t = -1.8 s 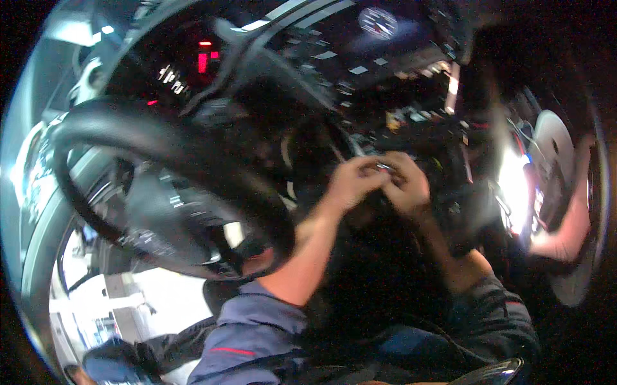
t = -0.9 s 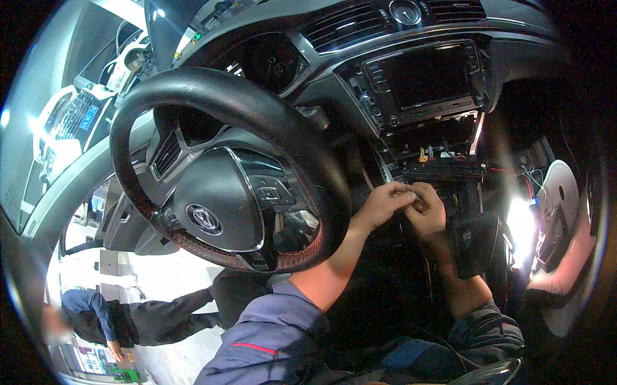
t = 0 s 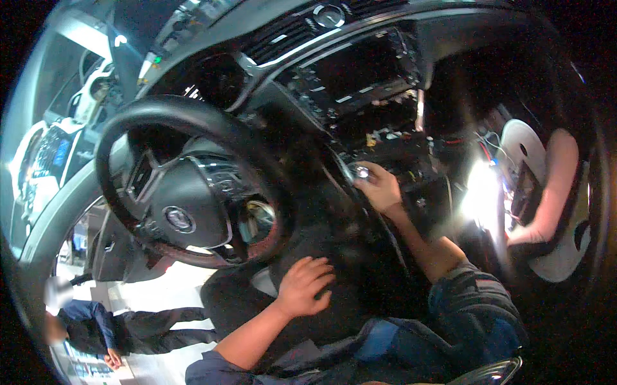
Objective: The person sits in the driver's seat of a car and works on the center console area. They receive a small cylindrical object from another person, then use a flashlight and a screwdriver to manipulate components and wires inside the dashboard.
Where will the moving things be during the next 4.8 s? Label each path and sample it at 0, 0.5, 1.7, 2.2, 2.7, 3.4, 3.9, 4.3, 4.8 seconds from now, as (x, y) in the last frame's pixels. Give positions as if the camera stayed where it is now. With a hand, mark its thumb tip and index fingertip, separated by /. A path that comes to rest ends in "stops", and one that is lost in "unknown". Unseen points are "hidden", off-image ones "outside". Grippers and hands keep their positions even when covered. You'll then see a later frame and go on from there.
small round chrome push button: (362, 172) (363, 171) (359, 178) (359, 178) (361, 176) (364, 174) (374, 173) (375, 183) (370, 180)
right hand: (356, 181)/(357, 163) (367, 171)/(362, 163) (363, 174)/(357, 170) (363, 175)/(358, 170) (360, 176)/(359, 170) (360, 178)/(360, 165) (363, 174)/(372, 163) (364, 183)/(372, 175) (363, 182)/(373, 173)

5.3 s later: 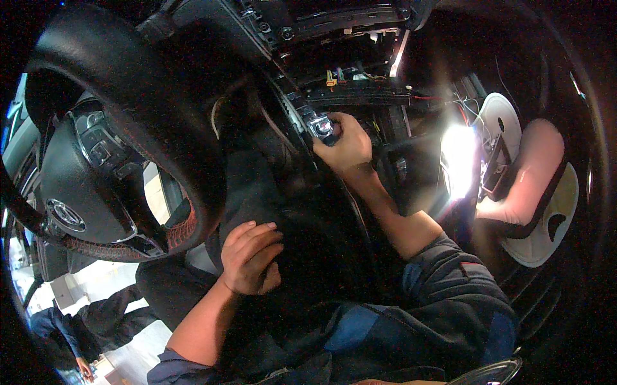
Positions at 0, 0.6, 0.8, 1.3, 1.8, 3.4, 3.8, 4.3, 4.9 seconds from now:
left hand: (273, 264)/(278, 247) (273, 264)/(279, 248) (274, 264)/(278, 248) (319, 128)/(310, 122) (319, 129)/(314, 127) (320, 130)/(305, 133) (319, 127)/(303, 130) (303, 125)/(306, 133) (308, 150)/(305, 150)
right hand: (318, 136)/(332, 119) (318, 136)/(332, 126) (318, 135)/(332, 125) (313, 137)/(327, 130) (322, 132)/(325, 125) (335, 137)/(332, 124) (327, 128)/(329, 120) (324, 127)/(330, 124) (330, 121)/(331, 121)

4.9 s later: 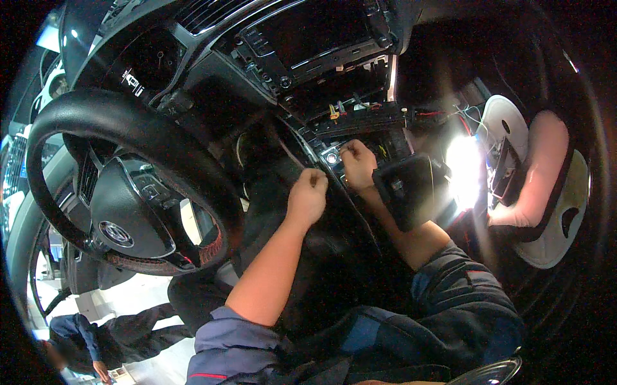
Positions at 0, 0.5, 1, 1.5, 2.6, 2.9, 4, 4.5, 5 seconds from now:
left hand: (322, 177)/(320, 177) (302, 276)/(305, 259) (307, 280)/(309, 258) (299, 279)/(298, 259) stops
right hand: (340, 148)/(342, 148) (333, 154)/(348, 148) (347, 146)/(360, 144) (353, 134)/(360, 140) (348, 139)/(359, 139) (351, 148)/(360, 145) (356, 141)/(363, 145) (355, 139)/(365, 142) (359, 289)/(368, 273)

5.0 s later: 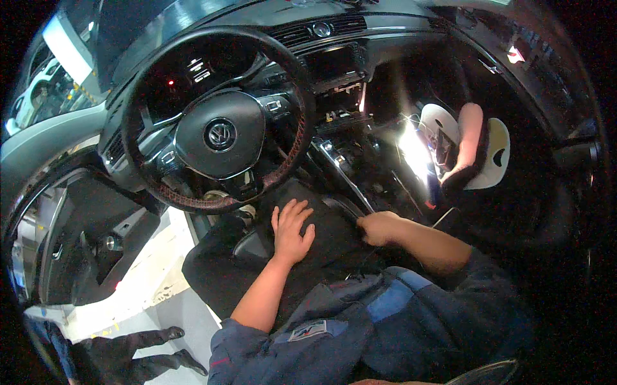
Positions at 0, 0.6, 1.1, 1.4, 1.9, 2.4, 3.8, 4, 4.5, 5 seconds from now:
left hand: (312, 227)/(310, 212) (294, 229)/(293, 215) (291, 230)/(287, 215) (296, 232)/(290, 214) (292, 226)/(287, 216) (297, 167)/(301, 168) (330, 161)/(323, 160) (314, 187)/(308, 179) (313, 155)/(299, 156) (308, 139)/(302, 135)
right hand: (363, 238)/(365, 228) (359, 239)/(351, 231) (357, 229)/(354, 222) (356, 231)/(348, 222) (354, 233)/(351, 222) (379, 234)/(374, 222) (387, 127)/(391, 115) (363, 129)/(361, 109) (361, 125)/(360, 118) (360, 127)/(357, 116)

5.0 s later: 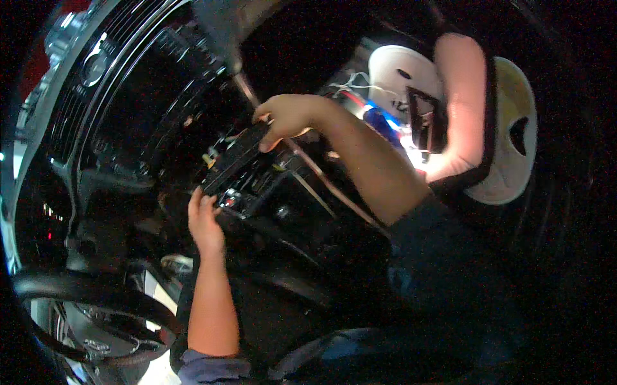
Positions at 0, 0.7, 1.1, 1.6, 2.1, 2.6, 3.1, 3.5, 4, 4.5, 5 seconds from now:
blue LED work light: (389, 130) (370, 137) (529, 164) (437, 199) (400, 242) (397, 243) (397, 234) (397, 236) (397, 227) stops
left hand: (204, 197)/(200, 186) (242, 242)/(234, 232) (357, 258)/(360, 250) (358, 241)/(353, 237) (355, 250)/(352, 238) (357, 242)/(355, 222) (346, 243)/(335, 213) (362, 248)/(361, 232) (319, 228)/(311, 209) (333, 228)/(328, 217) (362, 248)/(362, 228)
right hand: (265, 149)/(259, 122) (401, 161)/(404, 154) (514, 234)/(548, 184) (478, 257)/(495, 215) (459, 278)/(463, 230) (458, 274)/(465, 227) stops

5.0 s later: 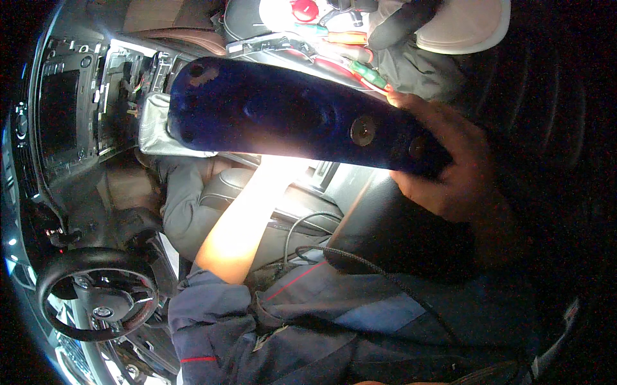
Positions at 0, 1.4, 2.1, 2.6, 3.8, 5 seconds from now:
blue LED work light: (303, 113) (279, 128) (280, 130) (318, 118) (318, 108) (385, 42)
left hand: (312, 142)/(306, 120) (291, 132)/(284, 115) (285, 133)/(279, 117) (284, 134)/(277, 119) (282, 177)/(288, 178) (223, 212)/(232, 206)
right hand: (409, 171)/(395, 98) (413, 172)/(394, 98) (415, 172)/(396, 97) (417, 172)/(401, 103) (413, 165)/(397, 96) (382, 110)/(402, 66)

